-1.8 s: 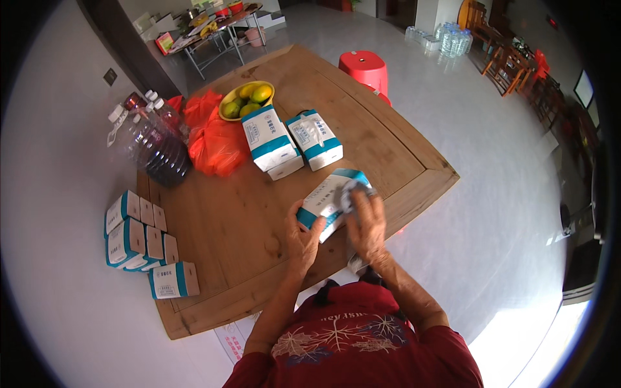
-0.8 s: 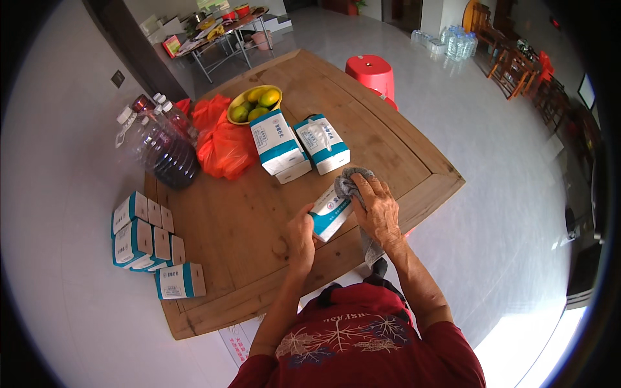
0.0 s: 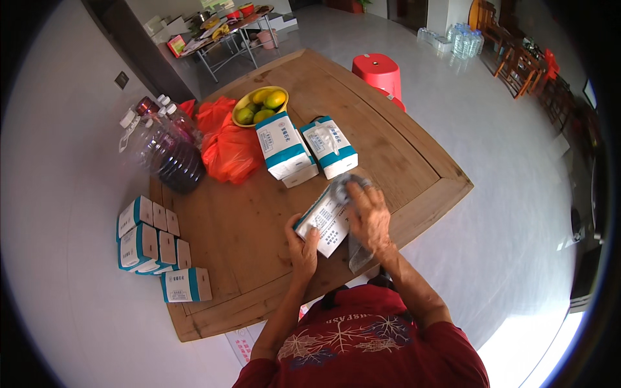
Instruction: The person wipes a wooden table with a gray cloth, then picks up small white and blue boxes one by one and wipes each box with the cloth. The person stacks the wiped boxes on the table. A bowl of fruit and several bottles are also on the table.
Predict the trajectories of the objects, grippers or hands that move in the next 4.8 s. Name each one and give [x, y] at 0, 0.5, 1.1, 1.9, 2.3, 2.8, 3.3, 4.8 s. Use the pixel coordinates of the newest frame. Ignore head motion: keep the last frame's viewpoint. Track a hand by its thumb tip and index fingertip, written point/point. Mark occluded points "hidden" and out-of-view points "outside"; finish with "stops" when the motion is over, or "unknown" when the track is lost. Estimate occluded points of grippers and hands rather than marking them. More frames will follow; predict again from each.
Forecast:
gray cloth: [347, 189] [334, 191] [354, 210] [312, 244] [346, 216] [372, 206] [379, 229] [342, 217]
white and teal tissue pack: [326, 219] [329, 219] [331, 208] [335, 205] [327, 203] [314, 207] [321, 225] [334, 236]
left hand: [313, 228]/[303, 217] [306, 230]/[306, 217] [310, 222]/[306, 213] [302, 213]/[308, 209] [309, 217]/[312, 213] [302, 234]/[289, 212] [311, 252]/[297, 223] [330, 256]/[299, 228]
right hand: [348, 211]/[346, 187] [338, 212]/[332, 190] [354, 230]/[355, 206] [332, 251]/[316, 232] [347, 222]/[358, 201] [377, 206]/[376, 189] [363, 214]/[366, 216] [353, 231]/[346, 212]

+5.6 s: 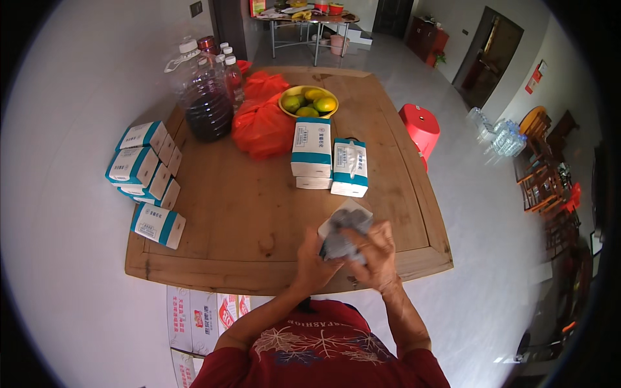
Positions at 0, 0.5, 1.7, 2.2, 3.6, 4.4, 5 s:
gray cloth: [345, 233] [324, 248] [327, 263] [348, 235] [338, 235] [328, 221] [322, 249]
white and teal tissue pack: [343, 225] [351, 230] [310, 246] [321, 264] [305, 253] [311, 259] [297, 221]
left hand: [345, 253]/[329, 229] [344, 262]/[339, 239] [284, 232]/[318, 230] [295, 237]/[324, 234] [274, 244]/[299, 232] [291, 243]/[311, 239] [290, 221]/[306, 218]
right hand: [348, 251]/[350, 226] [336, 268]/[327, 246] [330, 290]/[318, 270] [348, 241]/[339, 229] [337, 243]/[340, 226] [323, 236]/[331, 208] [313, 272]/[318, 246]

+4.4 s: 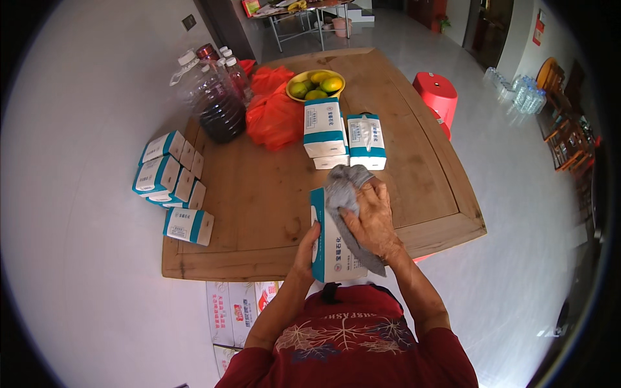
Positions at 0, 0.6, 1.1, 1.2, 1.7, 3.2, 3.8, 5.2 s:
gray cloth: [344, 196] [342, 225] [391, 205] [375, 200] [375, 234] [392, 151] [398, 188] [355, 217]
white and teal tissue pack: [335, 238] [315, 201] [341, 218] [338, 217] [348, 205] [362, 123] stops
white and teal tissue pack: [188, 226] [188, 226] [188, 226] [188, 226] [188, 226] [188, 226] [188, 228] [334, 221]
left hand: [314, 224]/[334, 218] [308, 202]/[326, 197] [314, 209]/[319, 203] [315, 210]/[320, 209] [324, 221]/[329, 217] [359, 155]/[344, 162] [185, 233]/[167, 241] [344, 251]/[313, 193]
right hand: [341, 212]/[346, 183] [337, 251]/[337, 223] [377, 211]/[391, 192] [365, 220]/[382, 189] [363, 245]/[372, 230] [384, 160]/[387, 150] [394, 194]/[404, 176] [350, 235]/[353, 209]

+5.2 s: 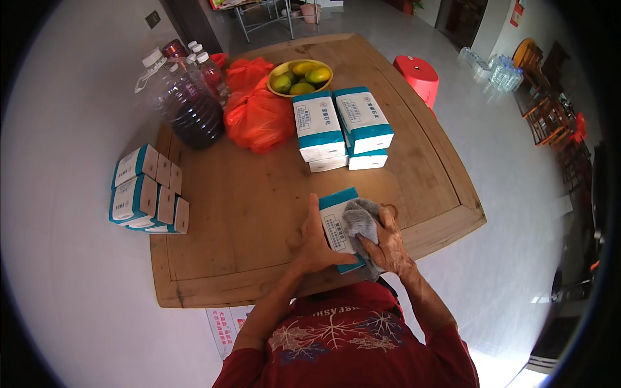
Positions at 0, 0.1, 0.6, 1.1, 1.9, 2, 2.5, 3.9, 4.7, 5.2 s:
gray cloth: [362, 222] [354, 213] [344, 231] [329, 192] [333, 189] [337, 202] [323, 193] [336, 235] [370, 240] [364, 217]
white and teal tissue pack: [342, 230] [341, 231] [342, 228] [344, 234] [343, 232] [342, 234] [342, 236] [347, 213] [349, 226] [342, 228]
left hand: [353, 259]/[311, 199] [352, 260]/[311, 199] [353, 257]/[310, 197] [354, 254]/[311, 195] [349, 255]/[320, 191] [347, 253]/[317, 194] [350, 257]/[311, 209] [343, 256]/[334, 226] [323, 229]/[341, 191] [335, 249]/[319, 183]
right hand: [359, 242]/[360, 214] [358, 230]/[353, 205] [357, 247]/[338, 232] [338, 209]/[327, 189] [340, 208]/[332, 186] [344, 222]/[336, 199] [326, 210]/[316, 191] [341, 250]/[330, 235] [373, 258]/[363, 244] [357, 230]/[356, 206]

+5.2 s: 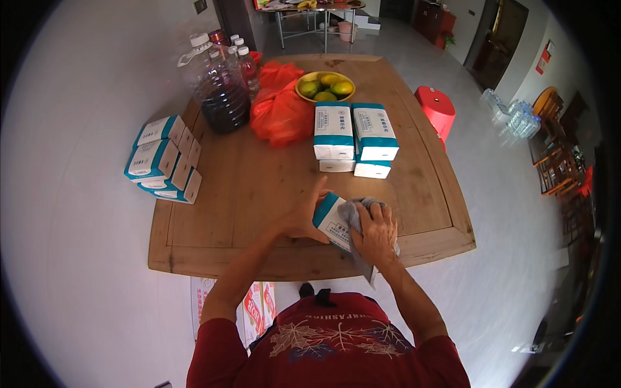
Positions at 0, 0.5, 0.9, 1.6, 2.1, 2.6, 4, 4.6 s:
gray cloth: [361, 218] [326, 213] [376, 220] [381, 209] [354, 209] [333, 217] [372, 217] [366, 219]
white and teal tissue pack: [339, 222] [359, 229] [351, 224] [352, 216] [335, 221] [344, 203] [336, 246] [348, 236]
left hand: [329, 243]/[326, 181] [333, 242]/[314, 185] [340, 247]/[333, 203] [345, 247]/[330, 206] [335, 235]/[327, 211] [314, 210]/[322, 211] [346, 267]/[336, 224] [358, 269]/[345, 208]
right hand: [352, 230]/[355, 207] [320, 231]/[324, 209] [374, 216]/[384, 198] [373, 212]/[388, 193] [346, 227]/[356, 200] [330, 237]/[334, 210] [370, 215]/[360, 213] [365, 227]/[362, 210]

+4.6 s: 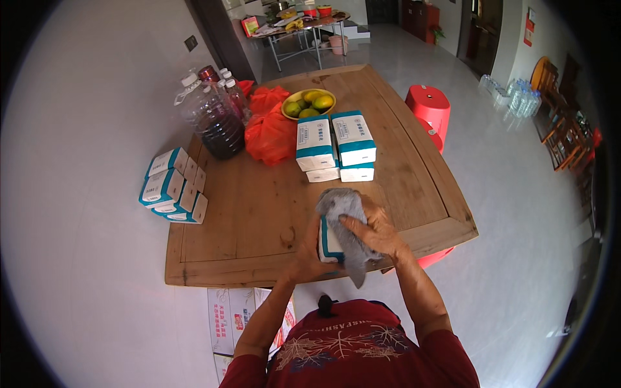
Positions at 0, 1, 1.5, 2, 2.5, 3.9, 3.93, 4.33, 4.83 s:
gray cloth: [343, 218] [361, 233] [365, 234] [357, 228] [355, 217] [331, 219] [332, 221] [351, 208] [351, 212]
left hand: [347, 268]/[327, 212] [334, 253]/[339, 214] [357, 259]/[332, 217] [354, 260]/[330, 217] [350, 265]/[327, 210] [347, 242]/[318, 209] [347, 243]/[318, 209] [348, 246]/[322, 217] [347, 251]/[323, 223]
right hand: [342, 226]/[339, 210] [361, 239]/[362, 220] [360, 231]/[359, 221] [352, 225]/[355, 221] [354, 224]/[350, 208] [338, 244]/[322, 217] [337, 246]/[320, 220] [347, 221]/[349, 195] [344, 205]/[344, 195]

